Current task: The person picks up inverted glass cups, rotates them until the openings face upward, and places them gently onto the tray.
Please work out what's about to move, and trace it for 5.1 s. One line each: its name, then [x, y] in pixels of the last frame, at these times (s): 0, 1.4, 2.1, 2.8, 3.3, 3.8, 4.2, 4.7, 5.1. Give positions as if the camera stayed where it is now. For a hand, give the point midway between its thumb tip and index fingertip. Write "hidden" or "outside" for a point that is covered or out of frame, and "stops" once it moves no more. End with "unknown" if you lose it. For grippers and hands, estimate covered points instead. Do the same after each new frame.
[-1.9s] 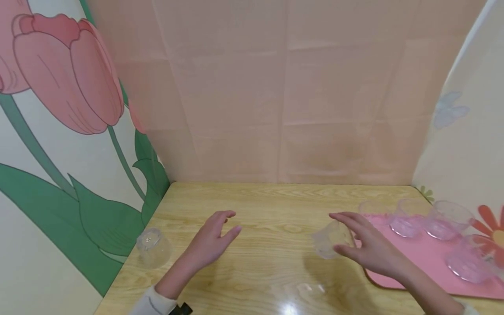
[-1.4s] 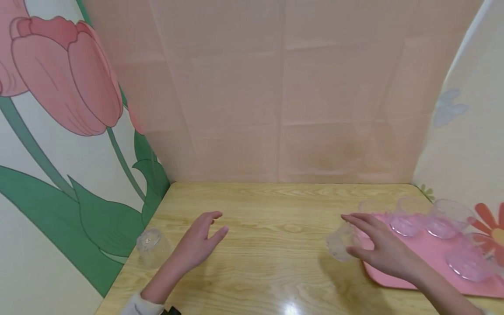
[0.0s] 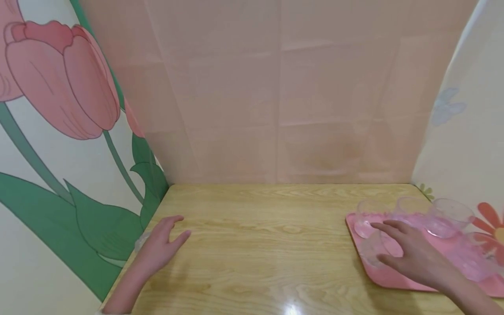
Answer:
clear glass cup: [378, 249] [405, 248] [414, 248] [417, 250] [417, 250] [418, 249] stops
clear glass cup: [146, 245] [146, 245] [146, 245] [155, 249] stops
left hand: [195, 223] [176, 233] [171, 236] stops
right hand: [385, 242] [414, 237] [422, 236] [425, 239] [422, 238] stops

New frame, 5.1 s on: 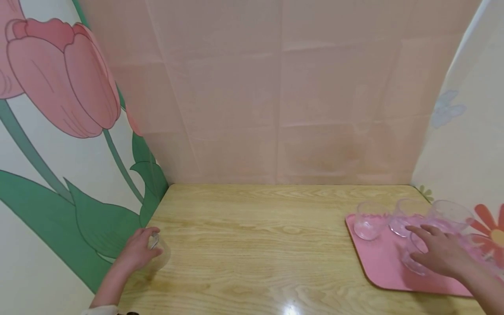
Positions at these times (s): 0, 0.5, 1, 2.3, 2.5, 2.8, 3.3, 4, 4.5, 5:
clear glass cup: [155, 249] [156, 250] [158, 251] [178, 243] [181, 239] [191, 237] [203, 234] [213, 230] [228, 227] [237, 226]
left hand: [169, 240] [169, 240] [170, 239] [185, 228] [190, 223] [197, 220] [206, 219] [215, 216] [228, 214] [237, 213]
right hand: [419, 240] [419, 240] [418, 240] [404, 227] [397, 226] [387, 225] [371, 226] [358, 228] [348, 229] [334, 227]

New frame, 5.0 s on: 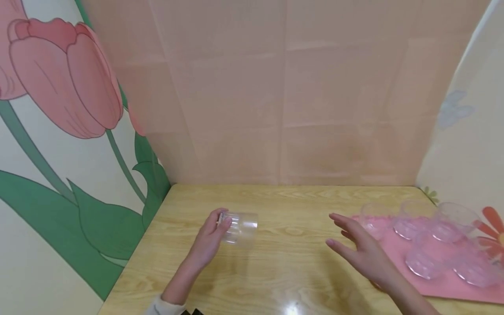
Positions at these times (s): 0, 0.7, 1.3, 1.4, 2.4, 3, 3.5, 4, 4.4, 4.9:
clear glass cup: [239, 227] [254, 228] [270, 229] [275, 229] [292, 231] [301, 232] [315, 233] [338, 237] [354, 242] [370, 245]
left hand: [239, 214] [254, 216] [269, 217] [273, 217] [291, 220] [299, 220] [315, 222] [332, 226] [345, 230] [360, 237]
right hand: [338, 228] [329, 227] [321, 227] [320, 226] [317, 226] [320, 226] [335, 225] [356, 227] [371, 230] [384, 233]

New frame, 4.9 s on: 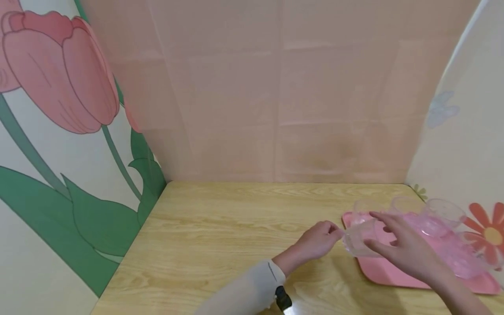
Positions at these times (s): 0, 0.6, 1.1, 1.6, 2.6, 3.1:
clear glass cup: [362, 239] [376, 243] [381, 247] [380, 251] [379, 251] hidden
left hand: [353, 232] [358, 241] [366, 246] [365, 249] [364, 253] unknown
right hand: [376, 227] [384, 229] [386, 235] [382, 239] [381, 240] unknown

